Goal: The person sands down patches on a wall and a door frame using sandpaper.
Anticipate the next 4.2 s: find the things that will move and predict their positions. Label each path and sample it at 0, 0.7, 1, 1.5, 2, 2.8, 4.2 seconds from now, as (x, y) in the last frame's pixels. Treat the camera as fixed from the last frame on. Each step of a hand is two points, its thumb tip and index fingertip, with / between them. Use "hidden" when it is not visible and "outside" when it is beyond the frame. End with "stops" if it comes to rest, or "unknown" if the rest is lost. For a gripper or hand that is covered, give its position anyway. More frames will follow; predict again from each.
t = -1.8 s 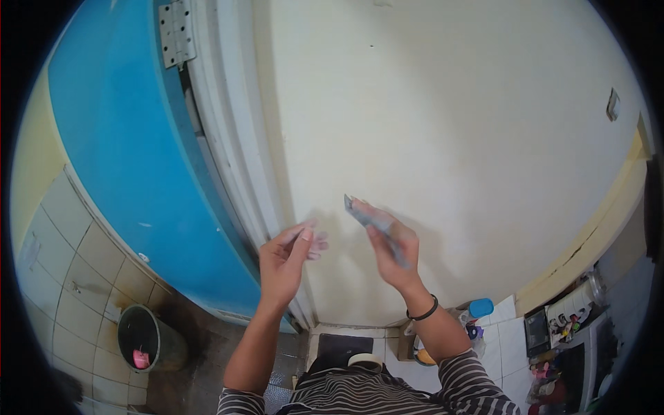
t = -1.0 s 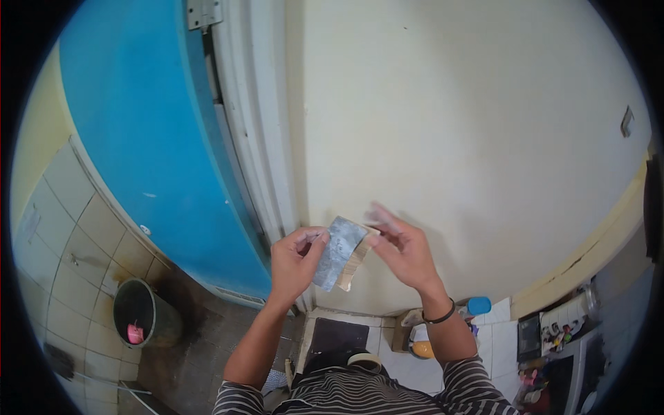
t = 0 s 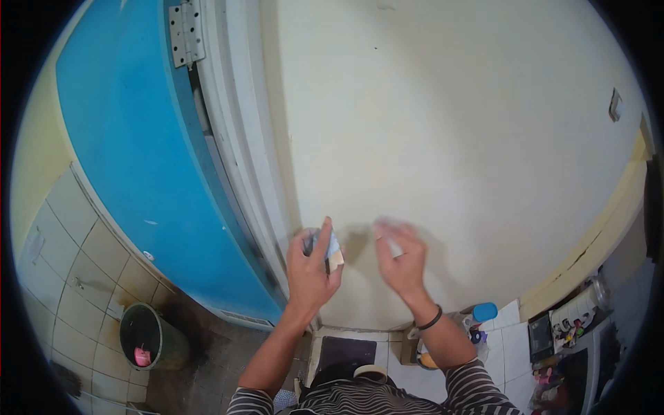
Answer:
folded gray sandpaper with tan backing: (330, 249) (343, 132) (343, 131) (340, 139) (341, 141) (336, 141) (365, 109)
left hand: (336, 254)/(329, 220) (351, 142)/(352, 113) (345, 156)/(351, 115) (341, 166)/(342, 120) (340, 170)/(340, 120) (327, 165)/(337, 120) (347, 129)/(362, 86)
right hand: (379, 236)/(378, 224) (413, 181)/(419, 155) (413, 181)/(420, 155) unknown

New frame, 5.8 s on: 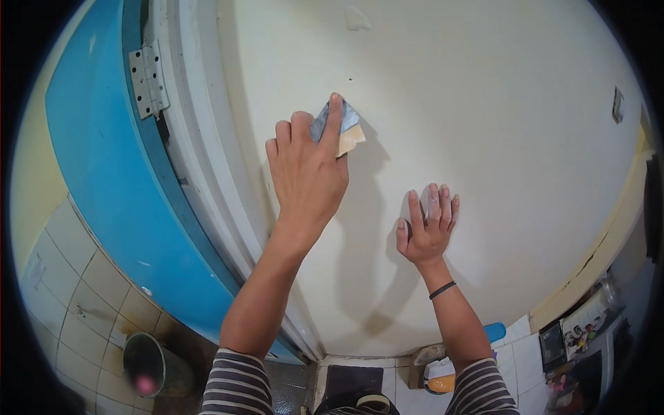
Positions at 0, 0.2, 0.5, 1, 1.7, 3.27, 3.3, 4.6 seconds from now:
folded gray sandpaper with tan backing: (339, 127) (340, 162) (328, 124) (326, 151) (327, 141) (291, 110) (292, 110) (295, 54)
left hand: (327, 156)/(337, 104) (330, 180)/(340, 133) (320, 151)/(327, 100) (319, 169)/(324, 123) (312, 157)/(317, 110) (285, 135)/(282, 91) (285, 133)/(282, 90) (288, 78)/(283, 39)

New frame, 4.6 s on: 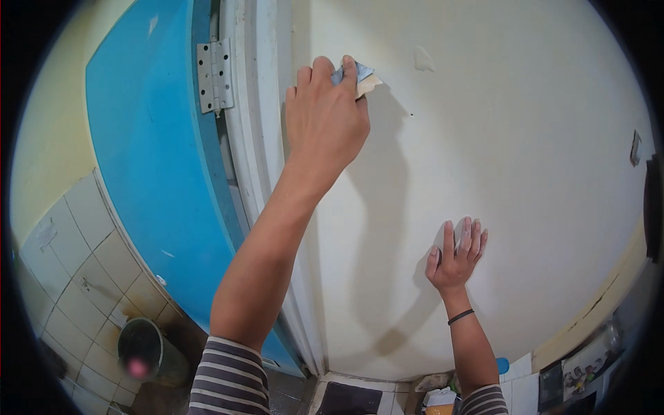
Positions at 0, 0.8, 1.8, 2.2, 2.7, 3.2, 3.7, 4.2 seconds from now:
folded gray sandpaper with tan backing: (358, 80) (355, 90) (350, 85) (372, 73) (382, 92) (385, 65) (398, 88) (397, 88)
left hand: (349, 102)/(348, 64) (348, 114)/(345, 75) (346, 108)/(340, 72) (363, 93)/(360, 57) (375, 108)/(375, 71) (375, 86)/(378, 51) (388, 108)/(400, 71) (386, 103)/(401, 66)

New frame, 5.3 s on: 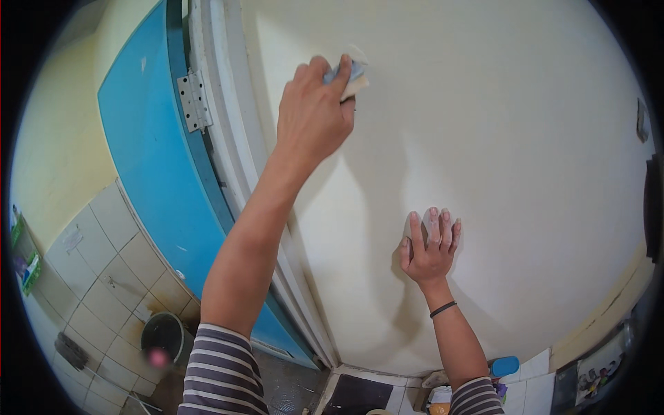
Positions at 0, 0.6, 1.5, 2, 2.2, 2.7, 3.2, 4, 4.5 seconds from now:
folded gray sandpaper with tan backing: (349, 78) (349, 68) (368, 57) (371, 70) (372, 66) (373, 83) (373, 97) (372, 90) (373, 82)
left hand: (339, 96)/(347, 60) (341, 85)/(348, 54) (356, 75)/(358, 49) (359, 82)/(357, 55) (363, 85)/(360, 53) (366, 106)/(368, 68) (365, 112)/(370, 75) (367, 109)/(369, 74) (364, 103)/(367, 67)

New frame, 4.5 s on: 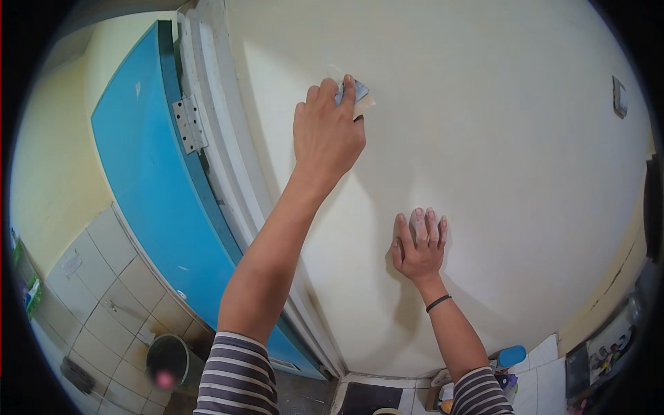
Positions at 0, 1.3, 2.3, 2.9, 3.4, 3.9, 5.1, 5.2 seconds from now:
folded gray sandpaper with tan backing: (356, 98) (336, 99) (334, 100) (339, 146) (346, 151) (349, 149) (302, 155) (308, 171)
left hand: (348, 118)/(349, 84) (328, 115)/(331, 83) (330, 115)/(334, 86) (331, 161)/(333, 126) (337, 169)/(338, 131) (341, 168)/(341, 131) (316, 163)/(324, 146) (310, 176)/(317, 155)

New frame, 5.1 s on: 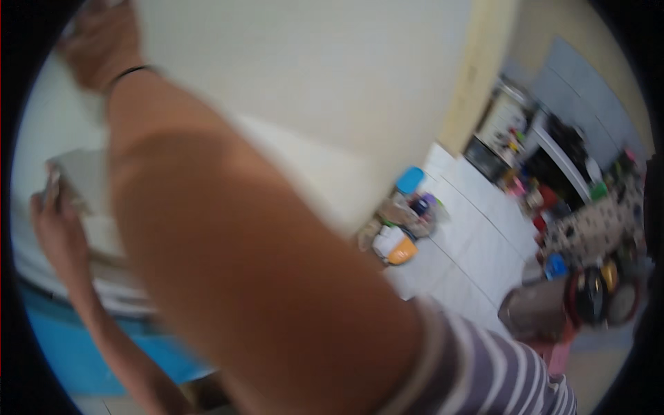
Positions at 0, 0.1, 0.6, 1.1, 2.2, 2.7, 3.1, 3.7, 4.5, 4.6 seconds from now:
folded gray sandpaper with tan backing: (52, 189) (67, 198) (73, 227) (65, 197) hidden hidden hidden hidden hidden hidden
left hand: (67, 180)/(64, 154) (72, 200)/(62, 172) (87, 236)/(55, 209) (73, 200)/(47, 184) unknown

